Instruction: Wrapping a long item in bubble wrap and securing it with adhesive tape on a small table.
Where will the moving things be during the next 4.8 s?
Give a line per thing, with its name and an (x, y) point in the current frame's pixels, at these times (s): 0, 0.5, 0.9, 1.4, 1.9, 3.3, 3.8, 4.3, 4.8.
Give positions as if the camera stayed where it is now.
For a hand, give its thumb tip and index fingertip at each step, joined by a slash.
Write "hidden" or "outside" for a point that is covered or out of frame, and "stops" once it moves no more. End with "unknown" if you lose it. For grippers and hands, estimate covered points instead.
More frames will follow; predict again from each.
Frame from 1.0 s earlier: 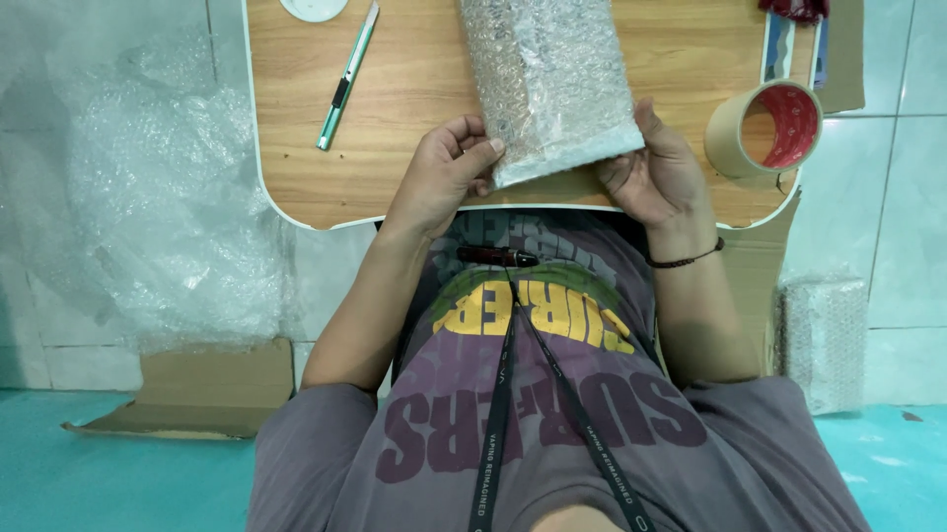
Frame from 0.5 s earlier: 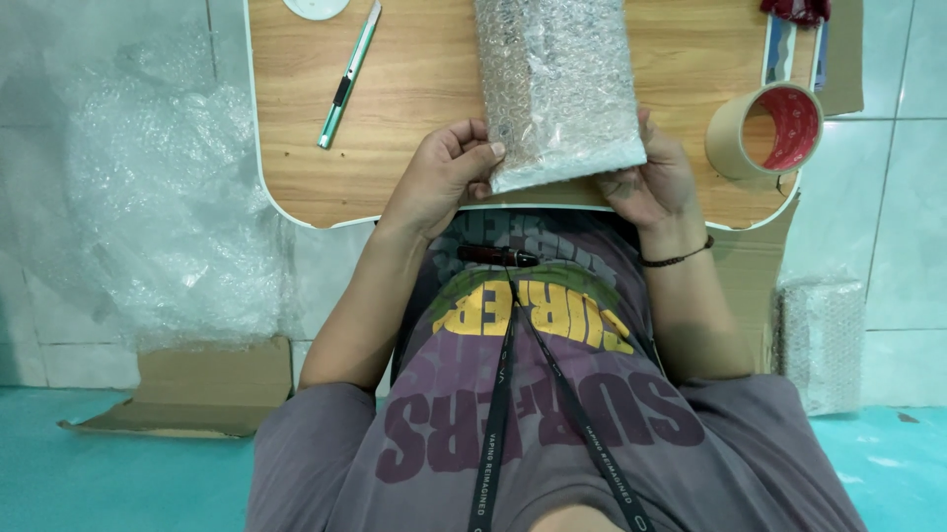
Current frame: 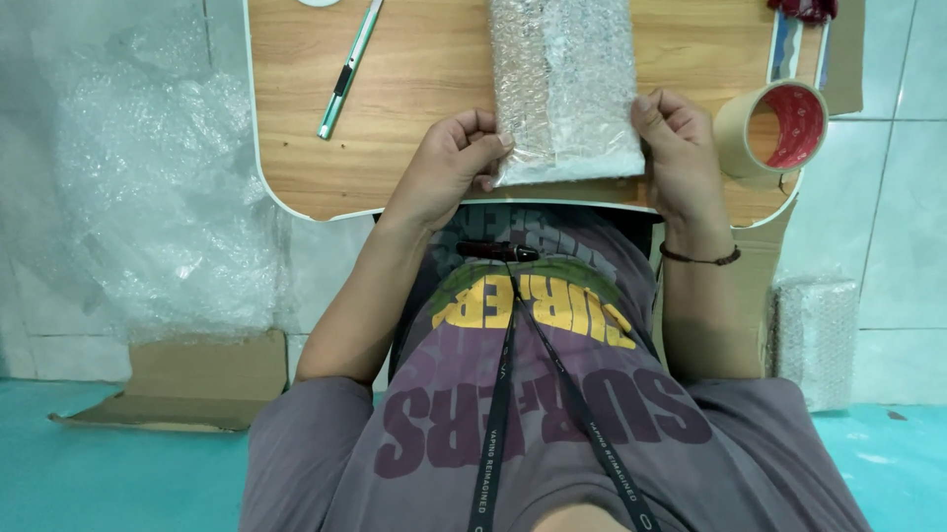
long bubble-wrapped package: (564, 81) (562, 81) (553, 83) (562, 84) (565, 86) (587, 83) (602, 82) (595, 83) (608, 81)
left hand: (506, 139)/(507, 136) (507, 142)/(510, 139) (510, 143)/(513, 140) (496, 133)/(509, 158) (513, 144)/(504, 166) (567, 169)/(552, 158) (567, 168)/(568, 152) (570, 137)/(562, 149) (587, 136)/(586, 142)
right hand: (648, 100)/(641, 122) (565, 182)/(575, 133) (550, 162)/(558, 94) (573, 155)/(565, 86) (563, 150)/(561, 86) (572, 137)/(600, 75) (573, 135)/(619, 76) (580, 133)/(608, 76) (585, 152)/(624, 89)

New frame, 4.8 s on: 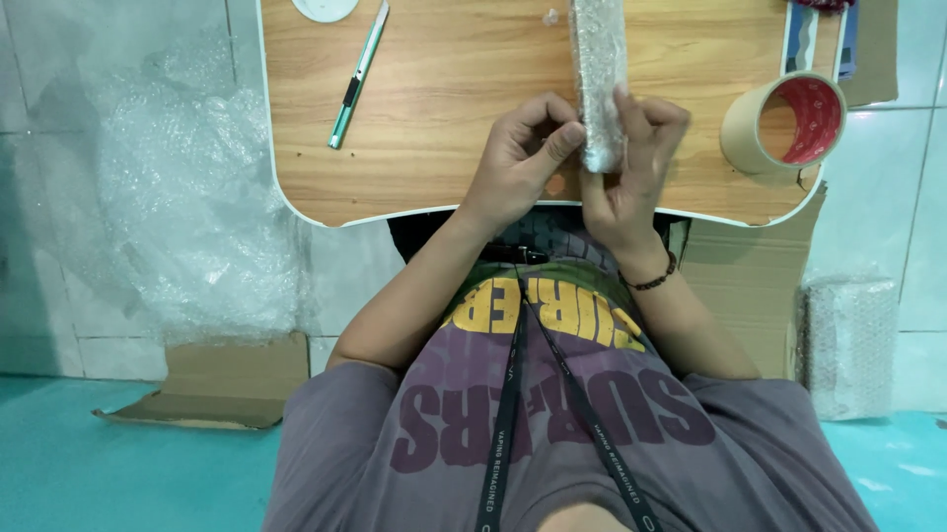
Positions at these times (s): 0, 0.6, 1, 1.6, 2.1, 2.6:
long bubble-wrapped package: (599, 78) (610, 69) (612, 69) (608, 68) (552, 62) (532, 68)
left hand: (579, 134)/(580, 140) (607, 139)/(601, 148) (616, 132)/(611, 144) (600, 134)/(603, 128) (517, 126)/(509, 127) (516, 136)/(461, 88)
right hand: (583, 150)/(616, 86) (602, 146)/(622, 106) (610, 142)/(628, 105) (608, 146)/(595, 124) (546, 194)/(591, 138) (558, 158)/(582, 110)

